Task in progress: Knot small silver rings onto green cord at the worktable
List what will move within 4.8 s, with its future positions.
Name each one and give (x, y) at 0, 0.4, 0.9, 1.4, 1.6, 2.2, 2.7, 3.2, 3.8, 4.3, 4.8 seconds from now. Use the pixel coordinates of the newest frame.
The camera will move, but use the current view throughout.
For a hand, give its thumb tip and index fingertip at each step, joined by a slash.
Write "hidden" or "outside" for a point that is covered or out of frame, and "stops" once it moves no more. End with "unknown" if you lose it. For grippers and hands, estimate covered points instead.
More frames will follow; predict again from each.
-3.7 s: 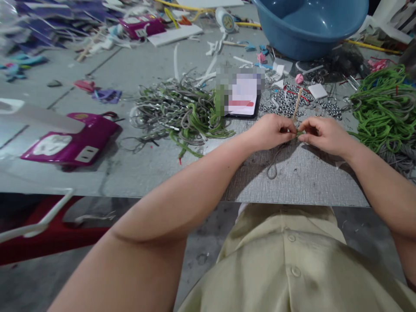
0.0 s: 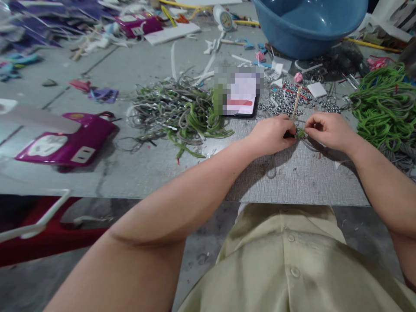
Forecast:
green and grey knotted cord with silver rings: (300, 134) (299, 135) (294, 135) (293, 136) (292, 136) (293, 135) (296, 138) (295, 142) (296, 140) (299, 138) (300, 141)
left hand: (291, 138)/(292, 137) (291, 142)/(291, 139) (274, 136)/(281, 136) (261, 139)/(267, 145) (257, 140)/(262, 145) (258, 128)/(269, 127) (285, 139)/(293, 138) (286, 142)/(294, 140) (290, 144)/(292, 142) stops
right hand: (305, 132)/(306, 134) (322, 125)/(325, 127) (310, 133)/(307, 137) (314, 133)/(312, 138) (315, 133)/(311, 138) (316, 132)/(308, 133) (298, 143)/(294, 141) (296, 148)/(294, 147) (300, 144)/(294, 142) (309, 135)/(305, 136) (306, 162)/(309, 167)

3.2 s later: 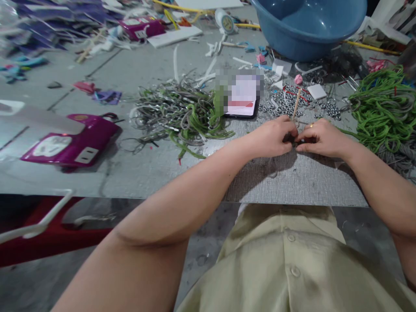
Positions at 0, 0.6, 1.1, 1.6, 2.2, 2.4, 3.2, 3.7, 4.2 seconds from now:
right hand: (296, 149)/(295, 148) (300, 145)/(294, 143) (310, 136)/(305, 137) (306, 163)/(309, 168) (301, 160)/(299, 164) (302, 156)/(304, 160) (300, 136)/(295, 139) (300, 143)/(293, 141) (298, 136)/(297, 141)

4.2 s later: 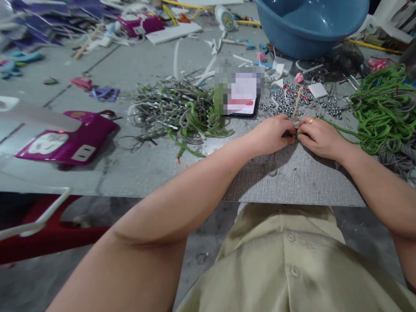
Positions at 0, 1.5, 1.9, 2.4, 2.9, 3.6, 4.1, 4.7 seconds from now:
left hand: (290, 138)/(292, 140) (290, 140)/(293, 140) (290, 140)/(292, 139) (293, 138)/(294, 138) (287, 129)/(291, 130) (282, 122)/(293, 123) (299, 132)/(305, 118) (293, 133)/(307, 102)
right hand: (298, 135)/(297, 140) (299, 143)/(296, 130) (303, 156)/(292, 125) (306, 166)/(291, 123) (297, 136)/(290, 135) (282, 148)/(284, 152) (299, 116)/(305, 125) (293, 124)/(298, 125)

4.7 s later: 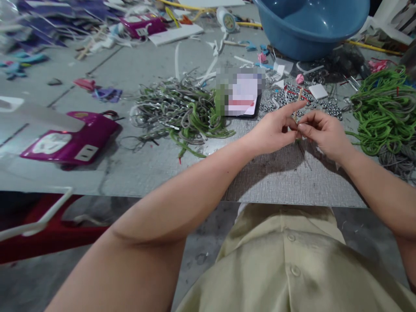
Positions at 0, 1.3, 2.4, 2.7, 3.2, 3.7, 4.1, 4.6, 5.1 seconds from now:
left hand: (293, 134)/(307, 103) (288, 128)/(291, 132) (288, 142)/(292, 141) (286, 137)/(292, 138) (288, 137)/(291, 140) (288, 136)/(291, 139) (289, 134)/(291, 139) (283, 128)/(289, 133) (286, 131)/(290, 134)
right hand: (293, 125)/(298, 125) (301, 121)/(302, 129) (297, 137)/(296, 138) (299, 135)/(298, 136) (294, 142)/(295, 148) (296, 143)/(299, 151) (296, 143)/(296, 149) (297, 161)/(320, 166) (296, 183)/(297, 189)

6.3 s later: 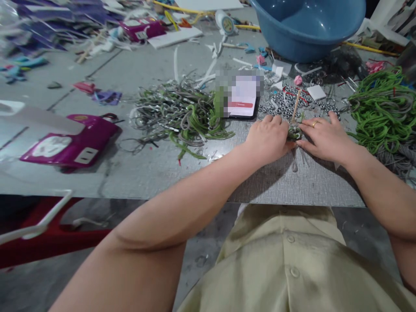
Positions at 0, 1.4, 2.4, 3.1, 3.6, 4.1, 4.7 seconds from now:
left hand: (292, 144)/(283, 133) (295, 144)/(282, 114) (296, 145)/(292, 119) (297, 143)/(285, 122) (297, 144)/(280, 119) (290, 132)/(290, 129) (288, 131)/(288, 134)
right hand: (298, 138)/(296, 130) (300, 131)/(298, 129) (313, 114)/(307, 108) (298, 134)/(301, 124) (298, 135)/(308, 122) (304, 128)/(300, 128) (304, 130)/(299, 133)

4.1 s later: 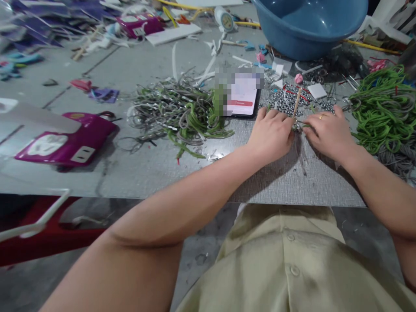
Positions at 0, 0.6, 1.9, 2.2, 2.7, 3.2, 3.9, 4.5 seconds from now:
left hand: (290, 131)/(291, 128) (288, 130)/(289, 133) (284, 136)/(289, 136) (286, 139)/(288, 138) (289, 135)/(286, 134) (287, 139)/(285, 137) (289, 136)/(285, 138) (284, 133)/(289, 131)
right hand: (304, 127)/(301, 127) (305, 129)/(300, 132) (307, 136)/(301, 134) (306, 137)/(301, 134) (300, 137)/(298, 135) (303, 139)/(302, 141) (300, 136)/(306, 145) (305, 133)/(299, 134)

